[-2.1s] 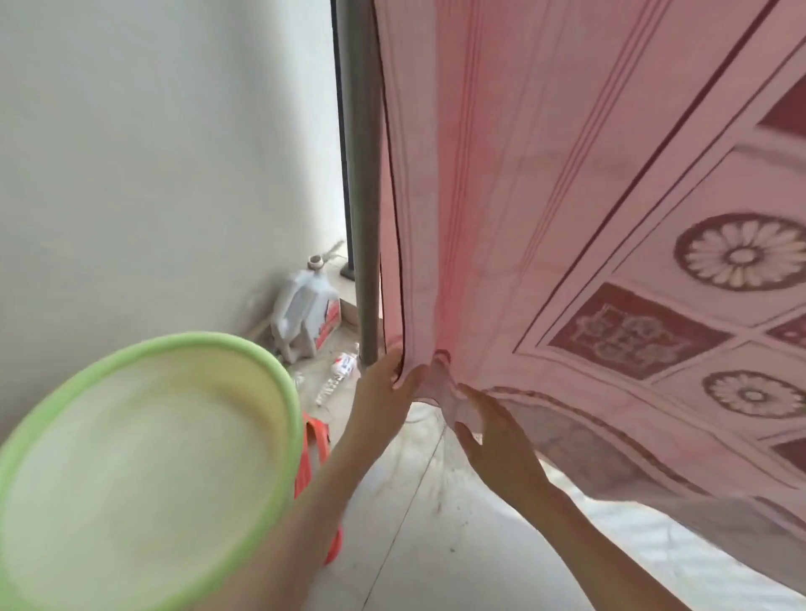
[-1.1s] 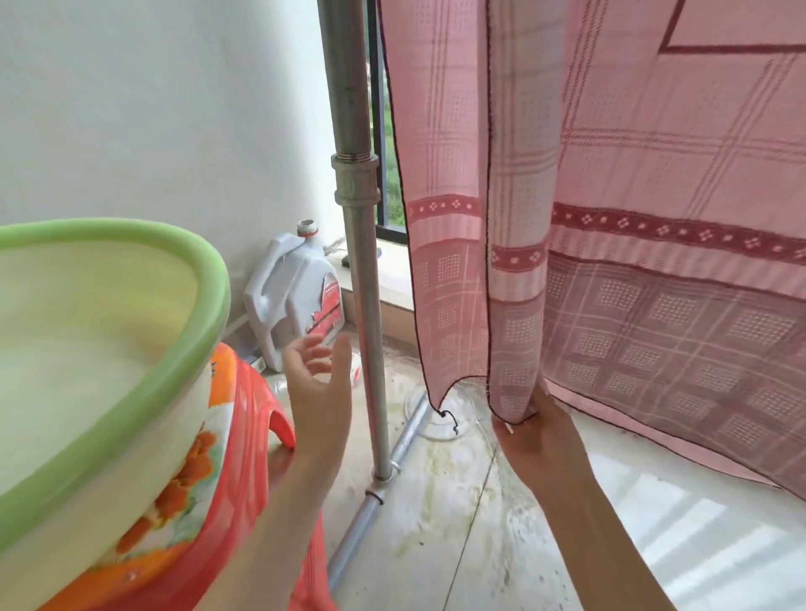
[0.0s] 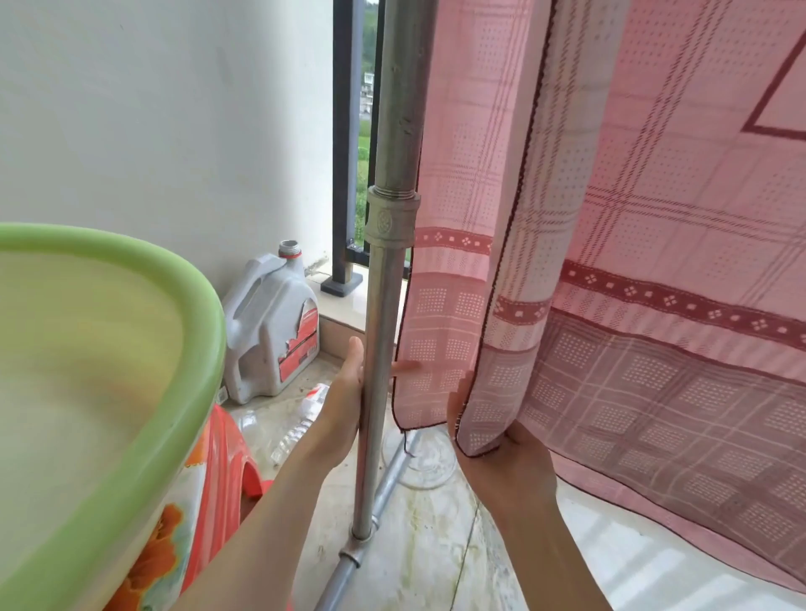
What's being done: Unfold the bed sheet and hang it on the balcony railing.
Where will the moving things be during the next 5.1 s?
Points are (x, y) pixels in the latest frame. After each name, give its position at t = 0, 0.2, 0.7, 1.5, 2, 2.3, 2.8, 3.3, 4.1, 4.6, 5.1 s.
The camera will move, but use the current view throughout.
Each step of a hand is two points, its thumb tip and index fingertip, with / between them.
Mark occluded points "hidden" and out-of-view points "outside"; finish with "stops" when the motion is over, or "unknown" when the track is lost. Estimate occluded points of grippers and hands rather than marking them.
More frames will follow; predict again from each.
pink patterned bed sheet: (604, 258) (589, 258) (590, 274) (567, 290) (569, 293) (582, 290) (564, 288) (544, 292) (558, 290) (660, 290) outside
left hand: (357, 336)/(420, 359) (340, 349)/(396, 365) (332, 409)/(339, 385) (362, 429)/(365, 438) (341, 400)/(355, 422) (344, 396)/(363, 399) (337, 388)/(353, 380) (351, 415)/(360, 420) (334, 413)/(342, 425) (518, 514)/(508, 514) (659, 529)/(668, 519)

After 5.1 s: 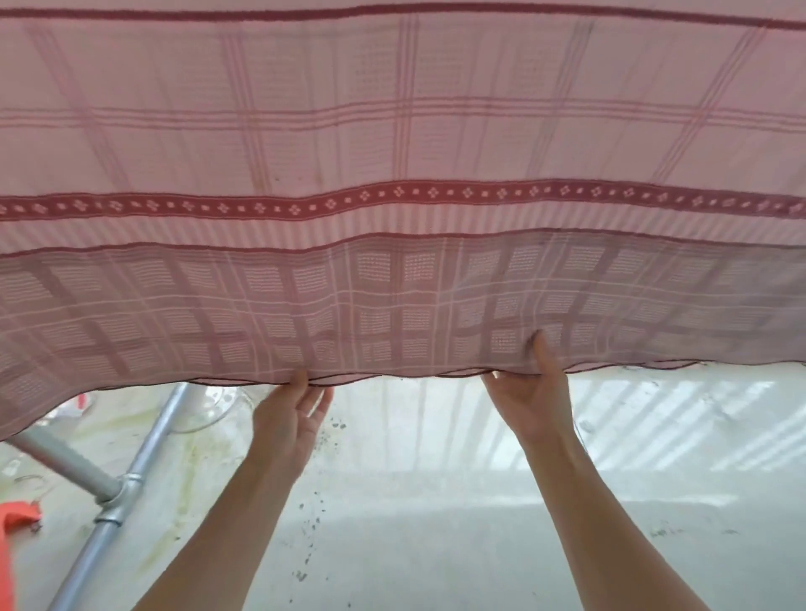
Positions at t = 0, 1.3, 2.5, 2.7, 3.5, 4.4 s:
pink patterned bed sheet: (403, 189) (703, 198) outside outside outside outside
left hand: (309, 371)/(308, 361) (540, 412)/(549, 403) (764, 366)/(756, 351) outside outside outside
right hand: (526, 326)/(516, 315) (707, 376)/(692, 367) outside outside outside outside

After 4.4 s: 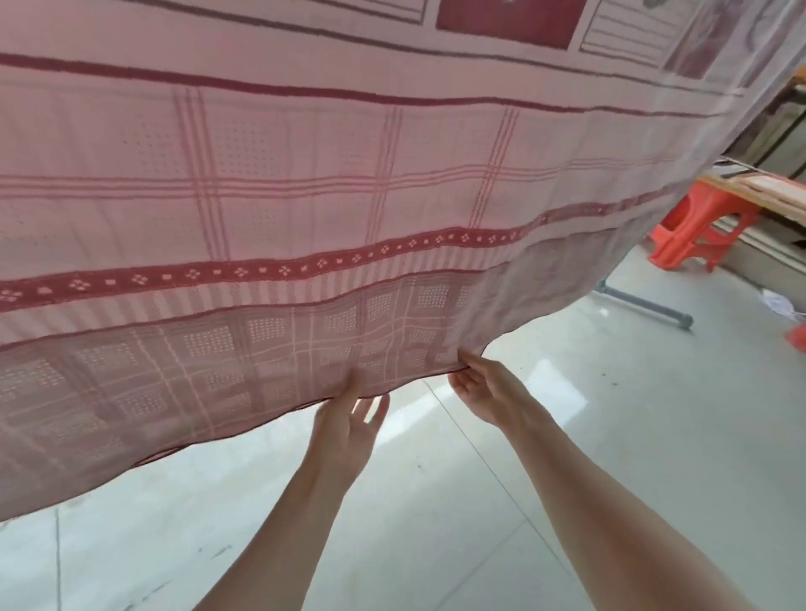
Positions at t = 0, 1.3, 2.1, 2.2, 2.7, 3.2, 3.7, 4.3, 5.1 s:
pink patterned bed sheet: (346, 208) (467, 204) (483, 198) (490, 199) (485, 191) (522, 179) (563, 187) (565, 180) (585, 164)
left hand: (366, 372)/(362, 359) (483, 330)/(487, 324) (527, 305)/(526, 299) (547, 301)/(545, 296) (514, 300)/(515, 299) (510, 288)/(509, 289) (593, 281)/(592, 277) (595, 268)/(603, 264) (639, 250)/(635, 250)
right hand: (453, 350)/(447, 348) (581, 301)/(553, 296) (553, 300)/(554, 294) (557, 299)/(555, 294) (596, 265)/(589, 261) (667, 248)/(667, 241) (648, 271)/(645, 264) (668, 243)/(662, 237) (699, 215)/(691, 216)

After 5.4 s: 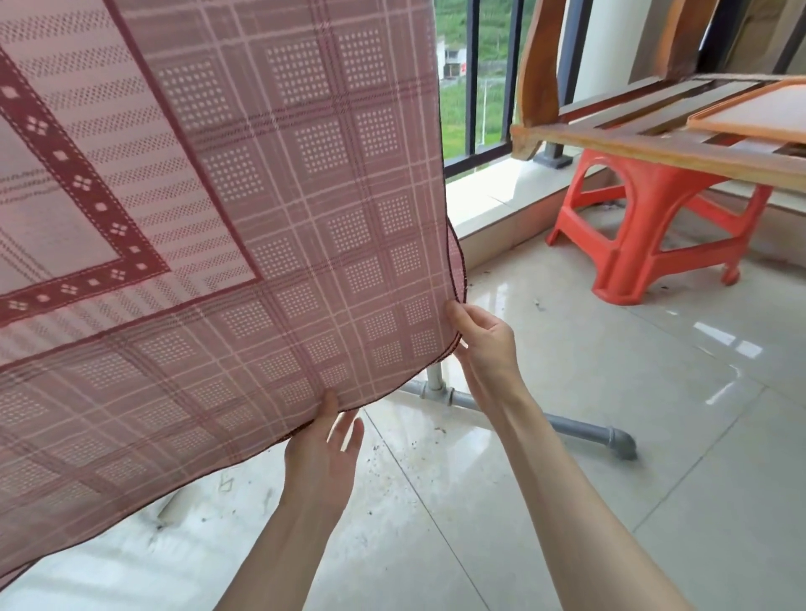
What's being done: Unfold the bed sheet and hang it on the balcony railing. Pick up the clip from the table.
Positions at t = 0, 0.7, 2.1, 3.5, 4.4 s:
pink patterned bed sheet: (220, 246) (197, 266) (184, 265) outside outside
left hand: (337, 391)/(334, 385) (283, 432)/(294, 430) (277, 428)/(280, 424) unknown
right hand: (445, 303)/(435, 310) (447, 286)/(442, 299) (444, 290)/(446, 291) unknown

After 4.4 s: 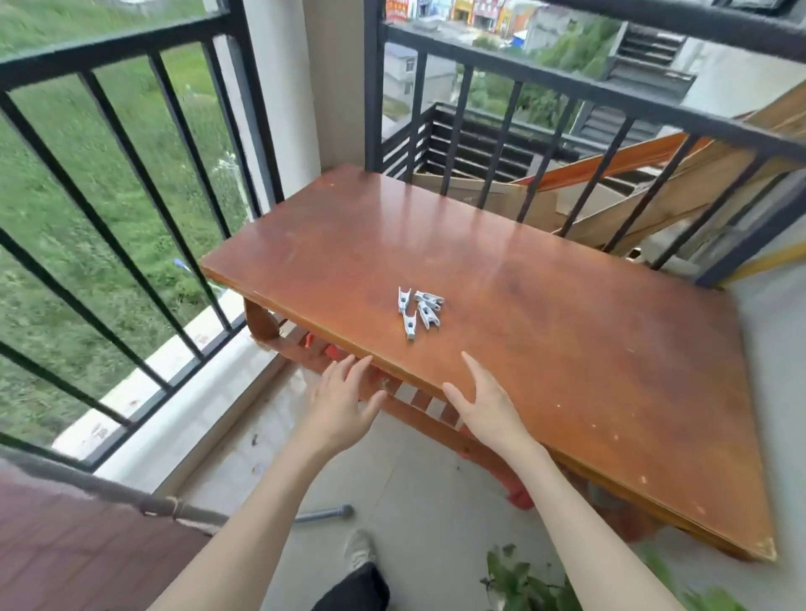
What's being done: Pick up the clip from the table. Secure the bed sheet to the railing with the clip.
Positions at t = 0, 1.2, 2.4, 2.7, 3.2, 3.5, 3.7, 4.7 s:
white plastic clip: (409, 325) (394, 319) outside outside outside outside outside outside
white plastic clip: (428, 316) (418, 291) outside outside outside outside outside outside
left hand: (381, 388)/(367, 353) (388, 329)/(382, 326) outside outside outside outside outside outside
right hand: (445, 381)/(462, 349) (418, 310)/(417, 306) outside outside outside outside outside outside

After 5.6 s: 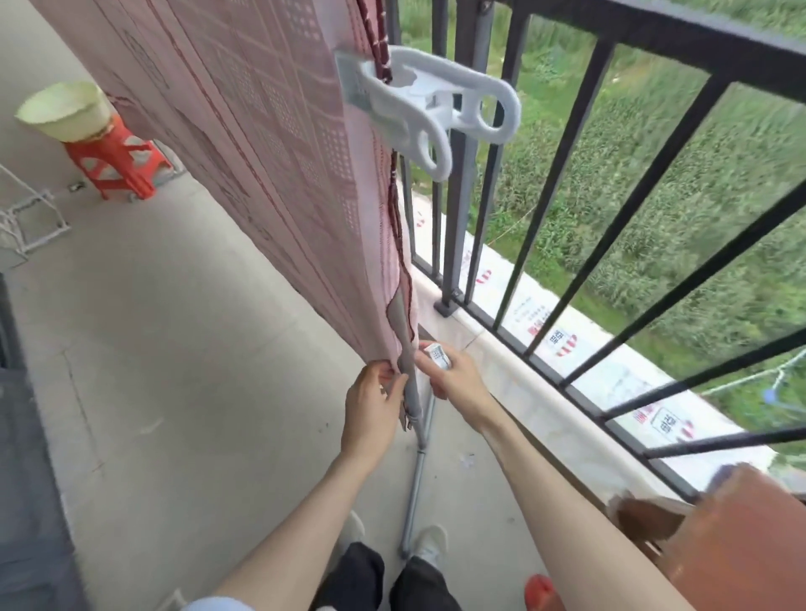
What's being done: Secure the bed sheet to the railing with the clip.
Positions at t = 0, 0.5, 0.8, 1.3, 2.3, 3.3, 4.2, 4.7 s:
pink patterned bed sheet: (277, 139) (281, 159) (283, 166) (279, 175) (271, 221) (293, 265) (291, 273) (306, 287)
white plastic clip: (437, 357) (458, 335) (456, 340) (447, 373) (432, 406) (428, 417) (418, 427) (435, 437)
left hand: (401, 377)/(397, 377) (374, 382)/(372, 386) (411, 370)/(393, 367) (375, 394)/(376, 411) (408, 379)/(405, 385) (406, 387)/(397, 381) (421, 388)/(412, 400) (409, 390)/(406, 391)
right hand: (413, 358)/(412, 358) (446, 339)/(446, 343) (451, 348)/(449, 354) (439, 380)/(442, 387) (421, 415)/(407, 393) (409, 382)/(414, 398) (402, 400)/(404, 396) (428, 442)/(433, 439)

